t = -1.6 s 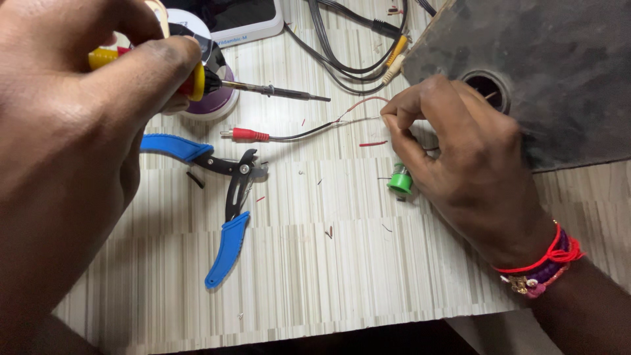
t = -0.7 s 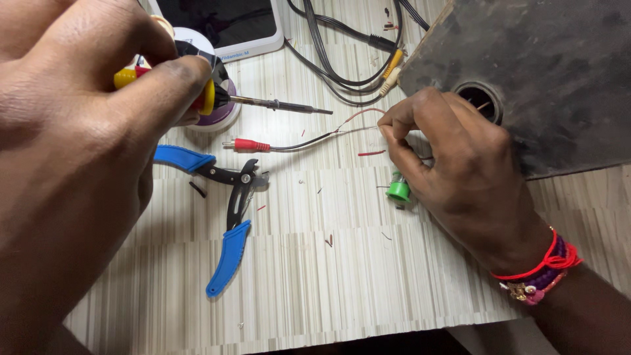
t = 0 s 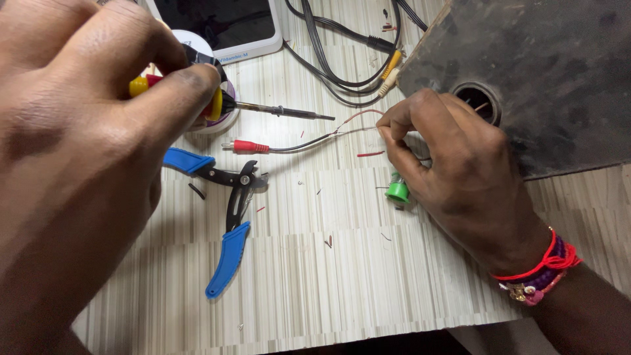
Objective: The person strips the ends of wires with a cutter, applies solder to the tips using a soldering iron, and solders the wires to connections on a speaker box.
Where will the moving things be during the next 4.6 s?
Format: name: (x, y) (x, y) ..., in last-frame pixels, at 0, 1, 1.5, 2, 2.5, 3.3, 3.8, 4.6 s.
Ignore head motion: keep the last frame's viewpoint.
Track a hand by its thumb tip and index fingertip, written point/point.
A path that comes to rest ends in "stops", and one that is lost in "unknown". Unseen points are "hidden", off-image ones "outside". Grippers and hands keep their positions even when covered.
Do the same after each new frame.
soldering iron with red and yellow handle: (226, 103) (241, 112) (235, 109) (231, 105) (230, 104) (221, 97) (216, 89) (211, 82)
left hand: (169, 86)/(192, 73) (191, 109)/(209, 86) (176, 102)/(202, 75) (166, 94)/(191, 77) (165, 94)/(186, 76) (160, 77)/(178, 68) (177, 79)/(176, 74) (148, 69)/(159, 54)

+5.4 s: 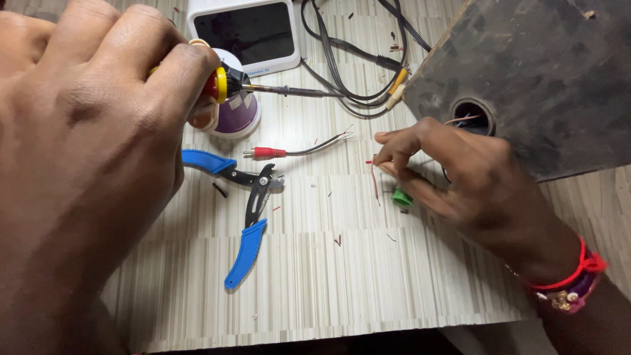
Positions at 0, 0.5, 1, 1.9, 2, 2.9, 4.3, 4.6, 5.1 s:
soldering iron with red and yellow handle: (232, 85) (225, 92) (233, 98) (245, 103) (249, 102) (259, 108) (262, 112) stops
thin reddish speaker wire: (374, 176) (382, 180) (388, 192) (416, 179) (416, 179) hidden hidden hidden hidden
short piece of solder wire: hidden hidden (372, 190) hidden hidden (356, 138) stops
left hand: (197, 89)/(194, 71) (183, 80)/(192, 70) (181, 90)/(185, 92) (215, 103)/(198, 96) (217, 100)/(206, 94) (204, 101)/(208, 91) (207, 105)/(210, 100) (204, 108)/(214, 93) (202, 97)/(223, 88)
right hand: (389, 179)/(401, 164) (395, 171)/(410, 162) (401, 187)/(423, 176) (441, 157)/(434, 145) (408, 150)/(423, 137) (369, 139)/(389, 129) (364, 135)/(386, 129) stops

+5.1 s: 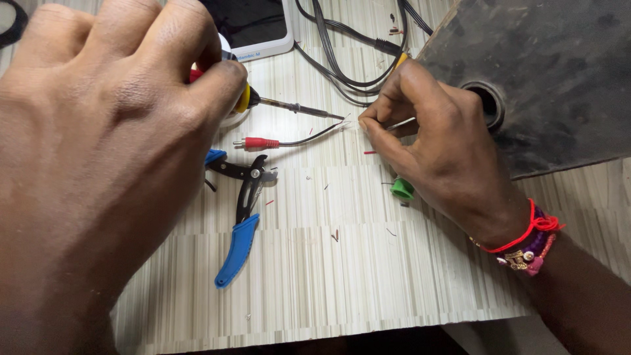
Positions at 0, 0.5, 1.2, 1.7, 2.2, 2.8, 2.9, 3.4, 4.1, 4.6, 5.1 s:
left hand: (184, 80)/(207, 69) (188, 83)/(207, 71) (196, 89)/(199, 84) (194, 88)/(201, 83) (191, 86)/(205, 79) (188, 95)/(197, 87) (190, 96)/(199, 88) (193, 93)/(204, 83) (199, 95)/(205, 83) (192, 98)/(202, 84) (188, 89)/(211, 76)

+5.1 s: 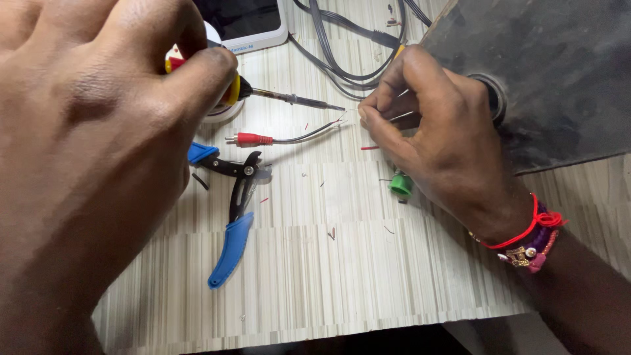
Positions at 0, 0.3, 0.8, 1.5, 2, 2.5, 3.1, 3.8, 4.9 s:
soldering iron with red and yellow handle: (243, 89) (240, 90) (242, 93) (245, 94) (247, 93) (248, 92) (235, 85) (226, 94) (215, 75)
thin reddish speaker wire: hidden hidden hidden hidden hidden hidden hidden (419, 157) (378, 113)
left hand: (181, 82)/(204, 69) (179, 90)/(197, 73) (179, 85)/(198, 77) (182, 93)/(203, 79) (183, 89)/(201, 77) (185, 86)/(205, 75) (179, 85)/(196, 83) (164, 71)/(185, 86) (164, 81)/(169, 72)
right hand: (360, 106)/(382, 98) (360, 111)/(382, 103) (352, 117)/(378, 106) (356, 115)/(376, 109) (359, 113)/(381, 103) (361, 110)/(383, 102) (402, 149)/(422, 135) (425, 224)/(429, 210) (358, 168)/(366, 165)

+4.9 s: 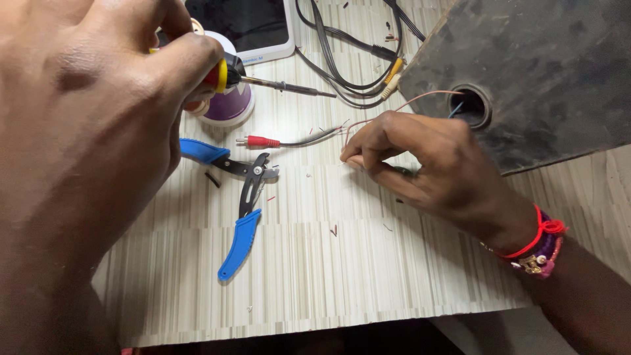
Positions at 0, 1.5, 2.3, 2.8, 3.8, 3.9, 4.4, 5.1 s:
thin reddish speaker wire: (380, 114) (402, 129) (471, 121) (465, 116) (466, 116) (465, 116) (464, 113) (464, 119)
left hand: (187, 80)/(193, 72) (183, 68)/(197, 65) (180, 72)/(190, 68) (191, 78)/(191, 71) (192, 69)/(194, 63) (192, 70)/(194, 61) (199, 72)/(193, 64) (192, 72)/(194, 60)
right hand: (361, 166)/(369, 163) (434, 193)/(421, 185) (361, 178)/(369, 171) (362, 171)/(356, 159) (361, 161)/(359, 152) (359, 167)/(357, 155) (363, 178)/(362, 166) (375, 189)/(368, 177)

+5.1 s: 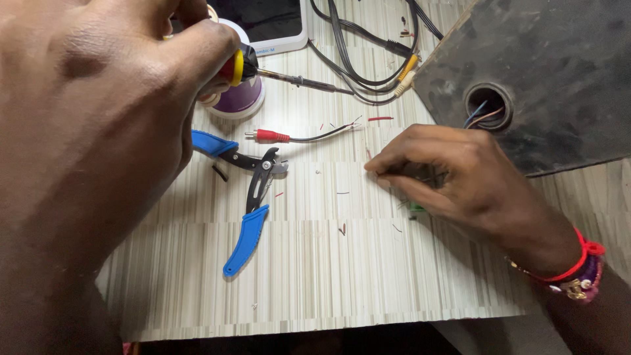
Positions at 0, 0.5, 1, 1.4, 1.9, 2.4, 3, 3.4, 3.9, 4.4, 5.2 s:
soldering iron with red and yellow handle: (247, 67) (249, 69) (251, 70) (259, 72) (252, 71) (253, 70) (260, 65) (253, 67) (249, 66) (241, 67) (244, 62)
thin reddish speaker wire: (483, 117) (482, 118) (465, 145) (450, 169) (450, 169) (450, 169) (450, 165) (460, 168) (399, 177) (331, 190) (345, 165)
green solder spool: (415, 207) (415, 207) (415, 207) (415, 207) (423, 210) (421, 229) stops
left hand: (205, 57)/(208, 45) (200, 60)/(209, 44) (194, 67)/(203, 59) (200, 61)/(199, 65) (198, 54)/(205, 63) (204, 62)/(211, 52) (196, 46)/(209, 64) (194, 49)/(198, 62) (189, 52)/(192, 59) (185, 55)/(181, 67) (171, 53)/(190, 63)
right hand: (386, 187)/(379, 174) (381, 185)/(367, 178) (395, 209)/(387, 189) (463, 263)/(488, 234) (424, 231)/(435, 200) (491, 230)/(507, 206) (476, 213)/(484, 202) (492, 202)/(472, 182) (401, 206)/(400, 195) (355, 193)/(363, 182) (375, 179)/(365, 165)

